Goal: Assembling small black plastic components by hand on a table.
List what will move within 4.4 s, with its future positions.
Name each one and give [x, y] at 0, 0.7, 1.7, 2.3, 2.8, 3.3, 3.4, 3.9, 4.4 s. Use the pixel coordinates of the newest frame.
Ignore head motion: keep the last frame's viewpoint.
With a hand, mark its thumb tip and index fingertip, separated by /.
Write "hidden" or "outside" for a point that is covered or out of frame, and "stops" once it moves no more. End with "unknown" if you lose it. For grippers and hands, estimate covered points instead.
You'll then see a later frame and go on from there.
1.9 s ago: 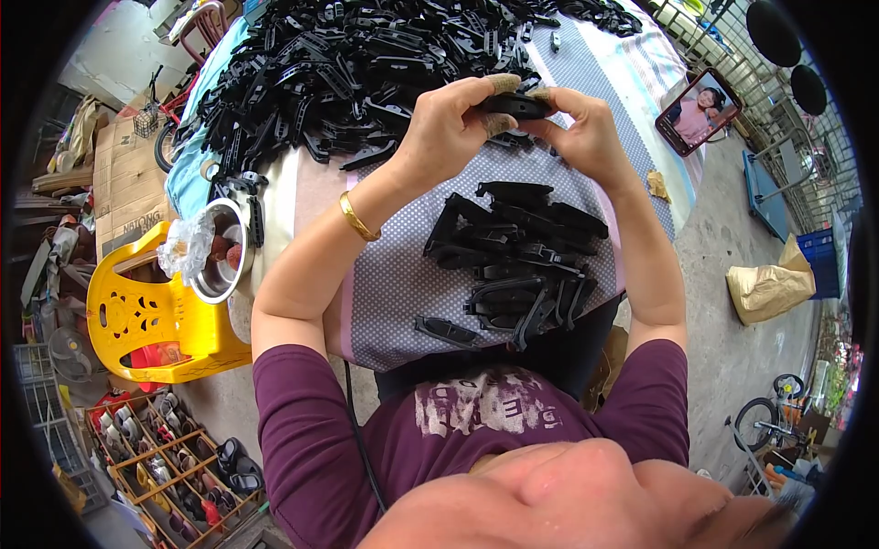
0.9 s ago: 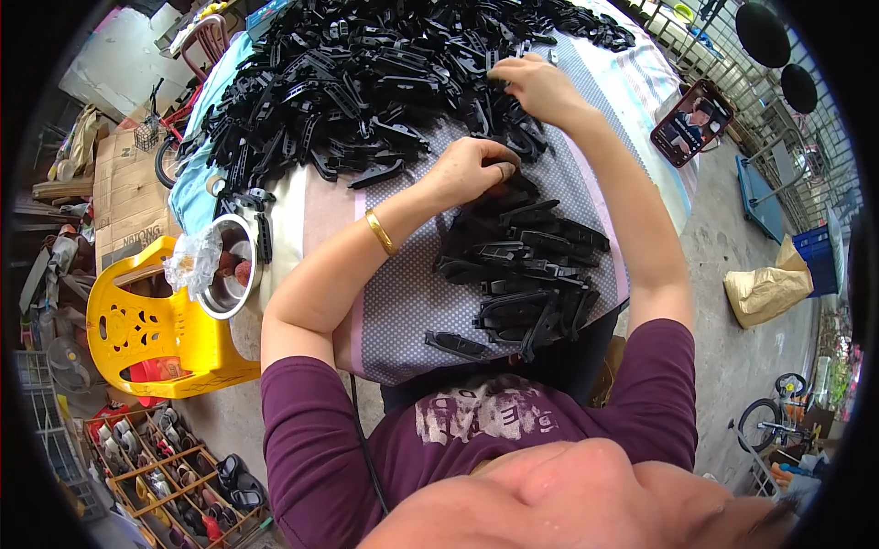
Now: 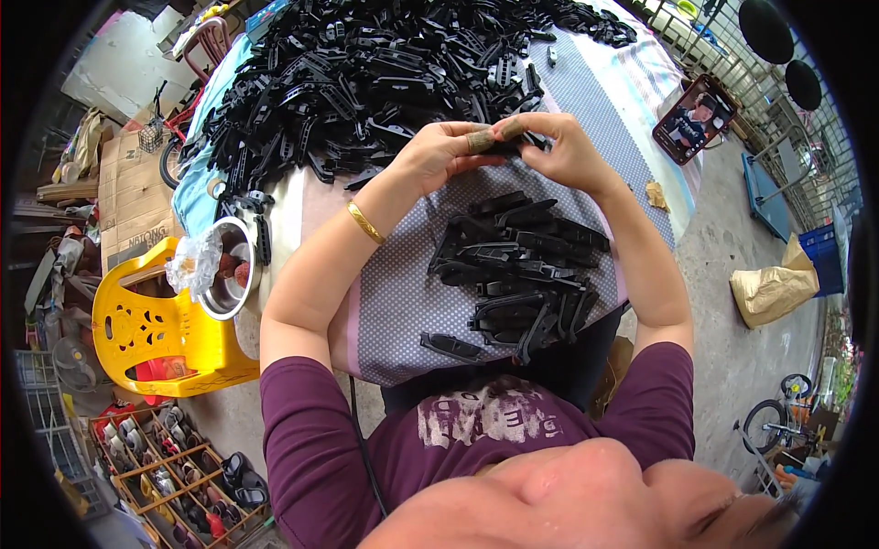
black plastic clip: [500, 144] [503, 139] [504, 171] stops
black plastic clip: hidden hidden [489, 99] [483, 122] [492, 129] [501, 132] [492, 137] hidden hidden
black plastic clip: hidden hidden hidden hidden hidden hidden hidden [482, 150] [443, 124]
small black plastic insert: [551, 56] [551, 56] [551, 56] [551, 56] [551, 56] [551, 56] [551, 56] [567, 73] [577, 85]
left hand: [486, 131]/[495, 132] [494, 153]/[502, 119] [471, 120]/[476, 105] [472, 133]/[484, 106] [488, 136]/[494, 113] [493, 148]/[503, 112] [493, 161]/[505, 124] [475, 159]/[492, 146] [454, 95]/[468, 102]
right hand: [514, 152]/[500, 129] [523, 132]/[513, 115] [527, 82]/[525, 65] [498, 125]/[493, 109] [502, 140]/[498, 116] [511, 147]/[509, 121] [521, 129]/[514, 115] [555, 67]/[537, 49] [574, 95]/[577, 79]

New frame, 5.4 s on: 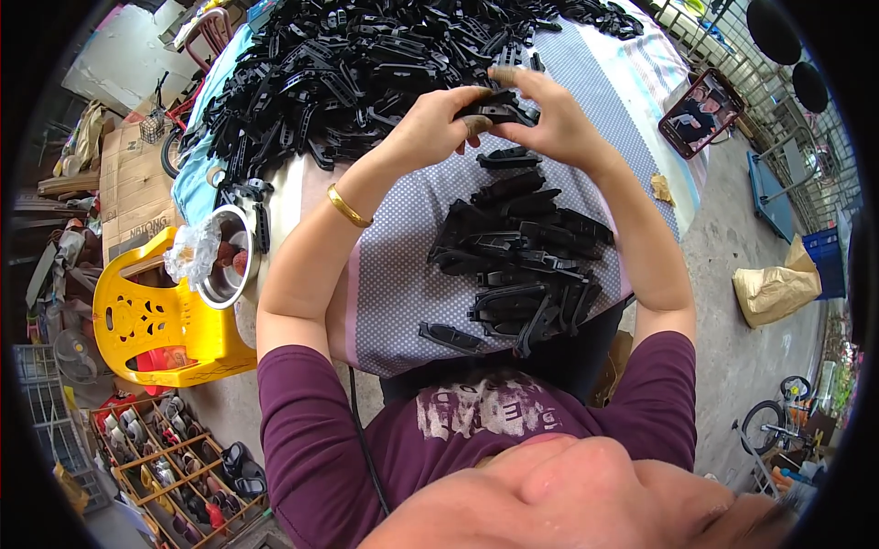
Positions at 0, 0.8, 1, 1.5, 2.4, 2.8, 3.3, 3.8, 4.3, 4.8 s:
black plastic clip: [494, 111] [516, 165] [520, 169] [520, 169] [520, 169] [520, 169] hidden hidden hidden hidden
black plastic clip: hidden hidden hidden [489, 110] [499, 104] [491, 96] [521, 159] [510, 163] stops
black plastic clip: hidden hidden hidden hidden hidden hidden hidden [528, 106] [488, 106] [494, 103]
left hand: [485, 121]/[492, 105] [513, 170]/[525, 148] [522, 173]/[522, 164] [478, 88]/[497, 96] [472, 90]/[483, 91] [488, 102]/[485, 72] [516, 174]/[522, 159] [510, 135]/[531, 117] [494, 119]/[497, 94] [494, 118]/[501, 90]
right hand: [499, 123]/[490, 73] [565, 105]/[542, 83] [551, 109]/[544, 96] [490, 115]/[485, 85] [496, 115]/[491, 88] [502, 120]/[497, 95] [542, 105]/[538, 91] [554, 101]/[546, 84] [512, 112]/[500, 93] [504, 126]/[499, 101]

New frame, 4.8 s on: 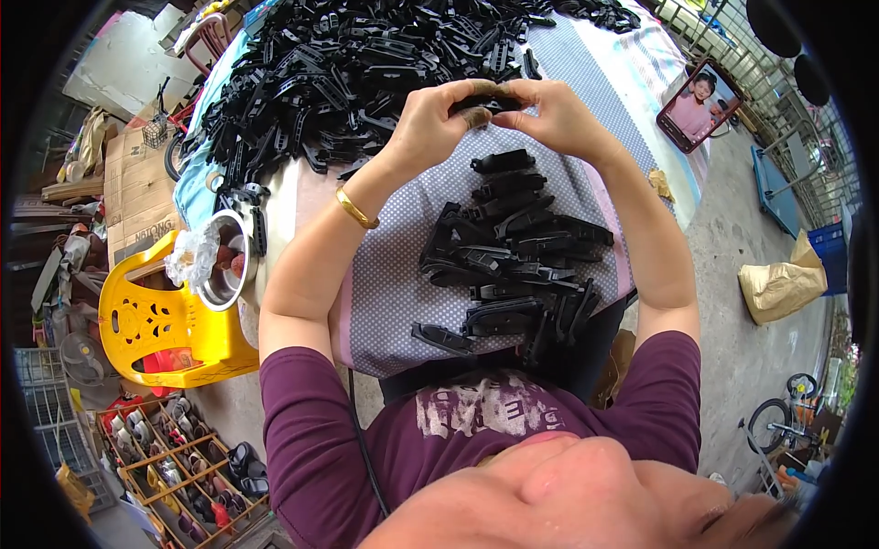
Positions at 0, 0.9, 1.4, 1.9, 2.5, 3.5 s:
black plastic clip: [486, 102] [501, 162] [501, 162] [501, 162] [501, 162] hidden
black plastic clip: hidden [480, 94] [479, 98] [486, 95] [479, 85] [504, 161]
left hand: [486, 116]/[493, 88] [471, 112]/[467, 81] [485, 114]/[483, 92] [495, 110]/[489, 85] [485, 99]/[486, 70] [464, 114]/[460, 99]
right hand: [497, 125]/[491, 99] [522, 91]/[519, 69] [496, 87]/[500, 72] [497, 77]/[503, 85] [494, 88]/[504, 72] [466, 106]/[451, 90]

